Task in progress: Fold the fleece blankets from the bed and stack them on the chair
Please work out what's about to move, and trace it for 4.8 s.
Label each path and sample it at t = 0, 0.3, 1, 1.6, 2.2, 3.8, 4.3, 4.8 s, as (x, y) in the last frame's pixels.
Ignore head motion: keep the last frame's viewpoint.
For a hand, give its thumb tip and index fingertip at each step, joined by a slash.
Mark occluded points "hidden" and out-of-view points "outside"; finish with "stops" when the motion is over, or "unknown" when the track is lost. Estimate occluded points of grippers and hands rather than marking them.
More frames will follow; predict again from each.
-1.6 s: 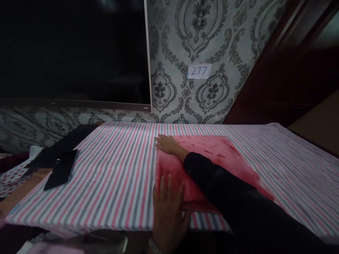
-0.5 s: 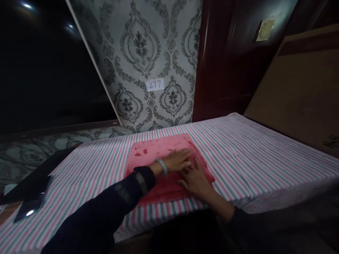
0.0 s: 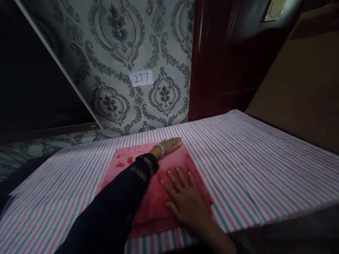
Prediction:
left hand: (181, 144)/(181, 139) (178, 139)/(176, 133) (164, 167)/(170, 155) (156, 152)/(158, 144) (137, 167)/(143, 156) (125, 197)/(123, 180) (112, 207)/(111, 197) (104, 215)/(100, 198)
right hand: (167, 203)/(160, 181) (168, 200)/(161, 181) (148, 208)/(137, 196) (151, 206)/(140, 195) (116, 228)/(107, 212) (185, 182)/(185, 165) unknown

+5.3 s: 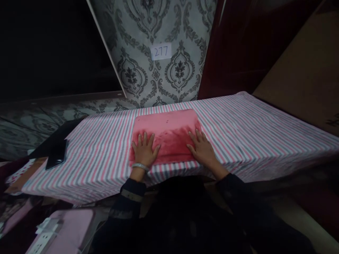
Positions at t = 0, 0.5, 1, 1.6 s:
left hand: (160, 145)/(154, 134) (192, 153)/(191, 140) (211, 161)/(209, 146) (211, 160)/(212, 146)
right hand: (187, 142)/(188, 129) (198, 136)/(191, 128) (181, 121)/(179, 115) (188, 110)/(186, 106)

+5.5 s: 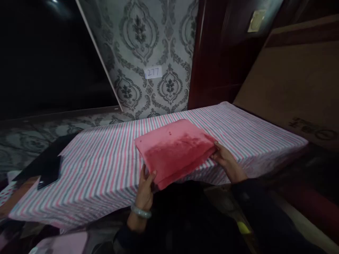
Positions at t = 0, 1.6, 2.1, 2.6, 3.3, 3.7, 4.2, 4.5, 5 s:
pink fleece blanket: (174, 150) (184, 147) (174, 138) (172, 144) stops
left hand: (157, 168)/(146, 160) (163, 140)/(160, 141) (151, 136)/(149, 135) (163, 130)/(160, 125) (160, 132)/(155, 127) (162, 125)/(159, 121) (172, 128)/(169, 123) (152, 131)/(148, 128) (175, 144)/(173, 135)

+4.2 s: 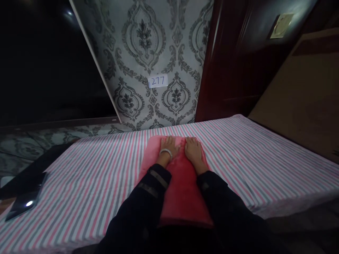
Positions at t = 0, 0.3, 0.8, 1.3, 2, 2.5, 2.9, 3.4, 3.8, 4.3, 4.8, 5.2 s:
left hand: (177, 145)/(174, 138) (153, 147)/(149, 142) (180, 170)/(178, 156) (169, 179)/(164, 164) (192, 202)/(186, 181) (156, 207)/(153, 186) (197, 189)/(194, 170) (165, 190)/(159, 173) (183, 156)/(184, 143) (180, 153)/(177, 144) (168, 143)/(167, 135) (174, 144)/(171, 137)
right hand: (187, 144)/(186, 138) (188, 144)/(186, 139) (188, 155)/(186, 144) (188, 168)/(187, 156) (194, 183)/(192, 168) (194, 183)/(193, 168) (217, 165)/(211, 152) (213, 164)/(206, 155) (206, 132)/(202, 127) (203, 140)/(198, 135) (191, 132)/(186, 128) (184, 142)/(184, 137)

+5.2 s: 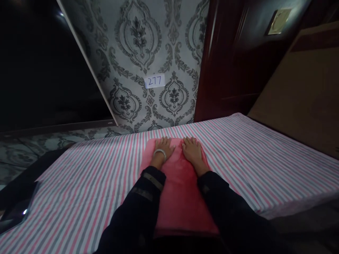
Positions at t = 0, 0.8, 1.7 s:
left hand: (173, 146)/(170, 139) (171, 182)/(168, 164) (145, 174)/(146, 173)
right hand: (184, 144)/(184, 139) (180, 149)/(184, 139) (206, 169)/(201, 172)

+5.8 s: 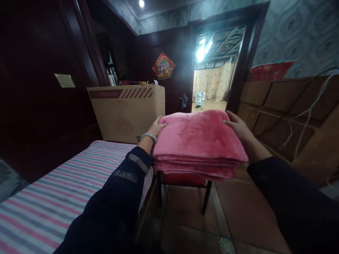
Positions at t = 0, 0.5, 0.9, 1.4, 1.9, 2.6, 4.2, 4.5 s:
left hand: (169, 122)/(162, 115) (179, 114)/(175, 107) unknown
right hand: (219, 122)/(220, 114) (205, 109)/(205, 102) (194, 123)/(194, 122) (195, 120)/(194, 118) (194, 142)/(191, 130) (198, 161)/(193, 141) unknown

